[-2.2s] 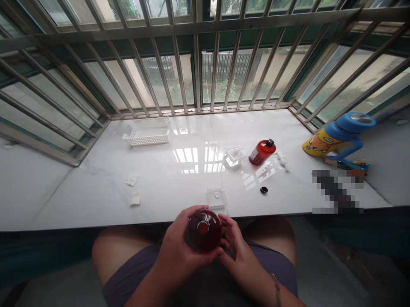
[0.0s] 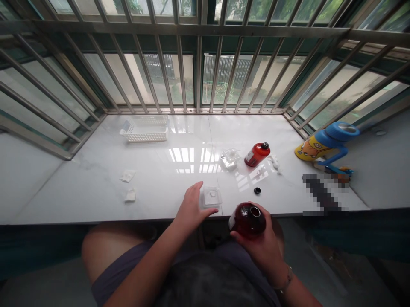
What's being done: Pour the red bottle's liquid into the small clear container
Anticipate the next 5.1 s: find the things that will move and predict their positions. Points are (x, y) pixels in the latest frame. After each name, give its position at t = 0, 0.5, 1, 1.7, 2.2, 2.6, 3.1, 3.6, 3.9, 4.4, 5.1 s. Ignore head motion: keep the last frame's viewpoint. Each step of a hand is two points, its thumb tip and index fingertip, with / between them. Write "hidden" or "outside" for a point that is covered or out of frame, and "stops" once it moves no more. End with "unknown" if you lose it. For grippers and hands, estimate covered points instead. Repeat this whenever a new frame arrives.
red bottle with white label: (247, 221) (247, 215) (234, 215) (234, 212) (233, 210) (234, 209) (234, 208) (236, 207) (237, 206) stops
small square clear container: (210, 199) (204, 207) (205, 220) stops
left hand: (214, 209)/(204, 183) (211, 216)/(203, 192) (213, 230)/(203, 203) (213, 231)/(204, 203) (212, 231)/(202, 203) stops
right hand: (234, 228)/(251, 205) (236, 220)/(250, 199) (234, 218)/(234, 199) (238, 214)/(232, 198) (238, 211)/(230, 198) (237, 210)/(230, 197) (237, 209)/(229, 197) (238, 209)/(229, 196) (238, 209)/(228, 196) stops

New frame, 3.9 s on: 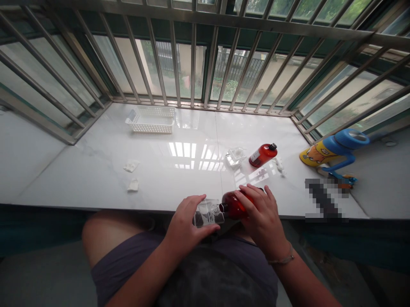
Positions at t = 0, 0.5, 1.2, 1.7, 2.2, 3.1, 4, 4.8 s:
red bottle with white label: (241, 204) (242, 203) (242, 202) (242, 201) (243, 201) (244, 199) (246, 198) (247, 197)

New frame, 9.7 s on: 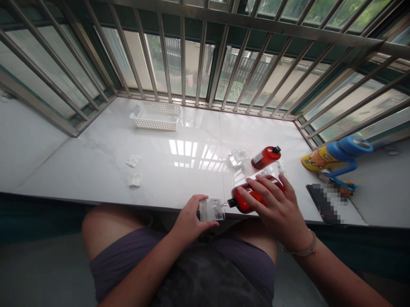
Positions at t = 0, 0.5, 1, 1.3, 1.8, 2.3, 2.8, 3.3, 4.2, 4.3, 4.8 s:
red bottle with white label: (256, 195) (255, 195) (255, 195) (254, 196) (255, 194) (254, 193) (253, 192) (252, 191) (250, 189) stops
right hand: (257, 199)/(240, 190) (255, 199)/(239, 192) (255, 199)/(238, 192) (254, 199)/(238, 193) (254, 198)/(237, 192) (254, 197)/(236, 192) (250, 197)/(233, 193) (249, 196)/(232, 192) (244, 195)/(229, 192) stops

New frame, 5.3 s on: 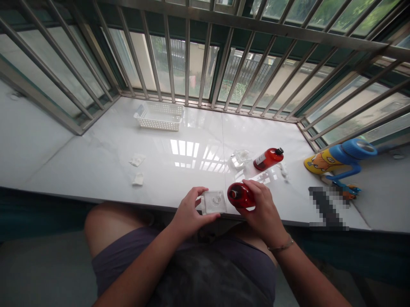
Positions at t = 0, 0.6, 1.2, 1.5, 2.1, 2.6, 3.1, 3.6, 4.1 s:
small square clear container: (214, 202) (192, 183) stops
black bottle cap: hidden (267, 194) (265, 194) (264, 194) (258, 189) (249, 187) stops
left hand: (219, 215)/(209, 192) (196, 190)/(186, 175) (196, 190)/(190, 184) (224, 199)/(226, 195) (251, 200)/(247, 176) (247, 199)/(246, 176) stops
right hand: (239, 201)/(244, 182) (230, 202)/(245, 180) (264, 196)/(270, 188) (262, 197)/(267, 188) (260, 194)/(256, 179) (250, 191)/(250, 175) (249, 191)/(247, 175) (251, 196)/(258, 181) (251, 194)/(259, 181)

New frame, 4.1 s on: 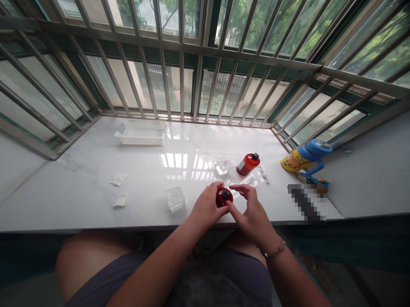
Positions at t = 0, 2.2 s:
red bottle with white label: (224, 199) (274, 183)
black bottle cap: (225, 195) (285, 176)
left hand: (229, 207)/(224, 185) (90, 232)/(75, 234)
right hand: (230, 202)/(235, 188) (194, 206)/(195, 188)

